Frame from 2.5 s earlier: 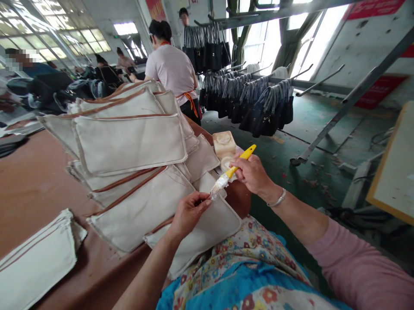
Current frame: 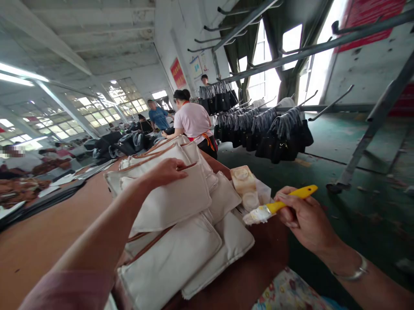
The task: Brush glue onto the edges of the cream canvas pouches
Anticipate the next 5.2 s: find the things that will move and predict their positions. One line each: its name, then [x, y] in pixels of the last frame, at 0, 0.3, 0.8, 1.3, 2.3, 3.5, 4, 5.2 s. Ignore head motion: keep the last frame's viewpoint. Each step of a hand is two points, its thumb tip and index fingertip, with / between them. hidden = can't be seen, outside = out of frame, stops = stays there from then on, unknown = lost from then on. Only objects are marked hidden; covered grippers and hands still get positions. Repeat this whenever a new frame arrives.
yellow-handled glue brush: [279, 205] [284, 184] [269, 204] [253, 230] [274, 188] [259, 219] [250, 234] [252, 254]
cream canvas pouch with brown zipper: [171, 196] [206, 264] [221, 309] [214, 309] [193, 283] [208, 309] outside outside
left hand: [188, 175]/[186, 175] [213, 217]/[216, 208] [221, 259]/[225, 240] [219, 269]/[226, 265] [191, 236]/[187, 257] [207, 266]/[204, 264] [223, 276]/[219, 273] [232, 299]/outside
right hand: [280, 194]/[281, 201] [288, 173]/[290, 182] [262, 196]/[265, 202] [248, 223]/[253, 230] [268, 189]/[268, 191] [256, 215]/[259, 216] [239, 233]/[241, 240] [242, 266]/[249, 271]

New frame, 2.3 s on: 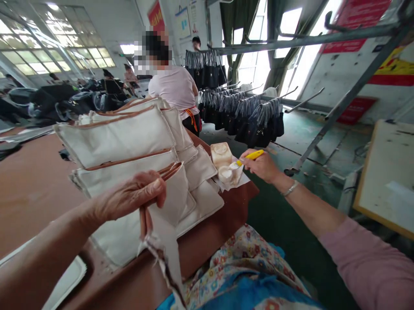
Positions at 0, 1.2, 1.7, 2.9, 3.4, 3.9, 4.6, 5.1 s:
yellow-handled glue brush: [246, 158] [230, 179] [221, 187] [221, 201] [229, 191] [227, 194] [217, 184] hidden
cream canvas pouch with brown zipper: [165, 226] [179, 252] [194, 255] [176, 270] [194, 258] [195, 256] [192, 266] outside
left hand: [166, 185]/[160, 208] [179, 220]/[176, 221] [194, 225]/[189, 225] [199, 241]/[194, 248] [201, 235]/[191, 232] [193, 238]/[192, 234] [174, 258]/[177, 259] outside
right hand: [241, 159]/[241, 161] [228, 175]/[230, 178] [212, 187]/[213, 192] [211, 209]/[216, 212] [220, 193]/[226, 198] [222, 191]/[225, 195] [213, 180]/[215, 186] unknown

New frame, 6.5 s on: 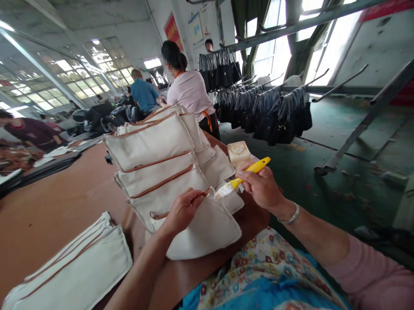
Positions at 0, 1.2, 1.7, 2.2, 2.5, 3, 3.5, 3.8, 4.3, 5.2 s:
yellow-handled glue brush: [242, 178] [260, 170] [258, 178] [256, 183] [255, 186] [252, 187] [258, 189] [245, 199] [210, 203] [213, 203]
cream canvas pouch with brown zipper: [201, 228] [222, 245] [195, 245] hidden hidden hidden hidden hidden hidden hidden
cream canvas pouch with brown zipper: [165, 196] [165, 196] [165, 196] [188, 233] [193, 237] [197, 240] [186, 247] [182, 254] [184, 261] [195, 252]
left hand: [204, 197]/[208, 197] [220, 217]/[221, 219] [168, 185]/[195, 208] [189, 208]/[186, 208] [203, 201]/[200, 204] [203, 216]/[199, 217] [178, 233]/[173, 236] [177, 235]/[172, 241] [189, 230]/[187, 224] [201, 235]/[199, 236]
right hand: [238, 173]/[239, 177] [250, 172]/[252, 179] [205, 152]/[198, 147] unknown

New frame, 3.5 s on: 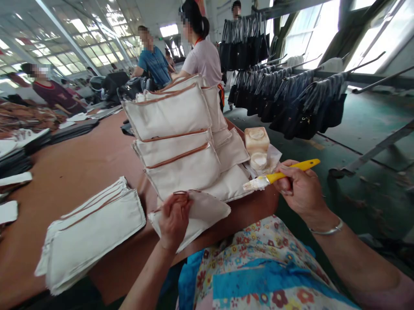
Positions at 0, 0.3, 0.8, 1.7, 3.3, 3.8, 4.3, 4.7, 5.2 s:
yellow-handled glue brush: [281, 175] [266, 182] [226, 182] [229, 182] hidden hidden [245, 170] [274, 161] [270, 152]
cream canvas pouch with brown zipper: [196, 217] [192, 223] [192, 229] [204, 223] [92, 245] [97, 239] [106, 190] stops
left hand: [190, 204]/[185, 206] [189, 206]/[183, 210] [199, 204]/[197, 199] [211, 209]/[209, 211] [86, 252]/[40, 270] [109, 240]/[96, 233] [107, 178]/[101, 173] [191, 155]/[188, 149] [203, 158]/[202, 160]
right hand: [280, 170]/[281, 174] [265, 175]/[266, 179] [224, 175]/[227, 179] [226, 175]/[228, 181] unknown

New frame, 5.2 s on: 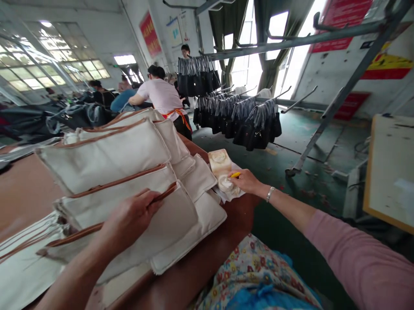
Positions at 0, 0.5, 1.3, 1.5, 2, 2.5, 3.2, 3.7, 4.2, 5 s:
yellow-handled glue brush: [234, 176] [242, 184] [224, 186] [228, 181] [222, 189] [260, 156] [212, 202] [196, 200] [201, 211] [217, 203]
cream canvas pouch with brown zipper: [146, 232] [184, 241] [193, 260] [198, 265] [201, 267] [175, 284] [158, 292] [177, 300] [191, 300] outside
left hand: [163, 202]/[163, 203] [186, 210]/[188, 207] [193, 226]/[198, 217] [196, 234]/[202, 225] [199, 240]/[202, 237] [106, 195]/[155, 224] [151, 239]/[150, 245] [176, 250]/[180, 248] [190, 257]/[190, 259] [138, 301]/outside
right hand: [231, 178]/[229, 179] [240, 190]/[235, 189] [219, 179]/[221, 185] [222, 177]/[224, 183] [219, 185]/[221, 190] [267, 146]/[268, 152] [212, 193]/[214, 198] [190, 194]/[194, 198] [197, 200]/[203, 207] [215, 199]/[219, 201]

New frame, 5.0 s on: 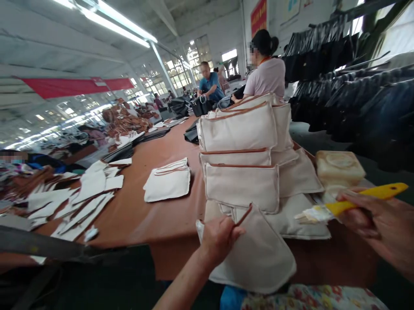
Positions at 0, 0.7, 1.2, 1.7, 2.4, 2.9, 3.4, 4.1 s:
yellow-handled glue brush: [349, 204] [374, 203] [396, 191] [372, 192] [384, 195] outside [371, 186] [402, 211]
cream canvas pouch with brown zipper: [252, 251] [177, 189] stops
cream canvas pouch with brown zipper: [241, 186] [244, 181] [278, 214] [292, 236] [299, 245] [263, 210] [246, 215] [264, 231]
left hand: [241, 231]/[232, 238] [257, 171]/[253, 166] [293, 189]/[287, 189] [308, 209]/[301, 210] [318, 215]/[302, 213] [273, 173]/[259, 178] [251, 185]/[241, 181] [273, 202]/[271, 200]
right hand: [348, 198]/[356, 203] [378, 192]/[381, 206] [404, 178]/[398, 187] [376, 179]/[370, 189] [387, 181]/[380, 192] outside [365, 186]/[359, 188] [391, 205]/[382, 204]

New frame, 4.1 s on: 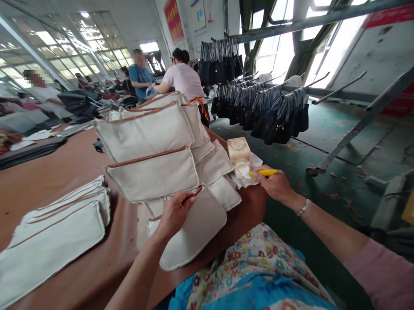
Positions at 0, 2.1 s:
yellow-handled glue brush: [260, 173] [240, 185]
cream canvas pouch with brown zipper: [193, 228] [10, 274]
left hand: [195, 197]/[196, 196] [75, 189]/[66, 180]
right hand: [255, 172]/[254, 172] [238, 178]/[246, 188]

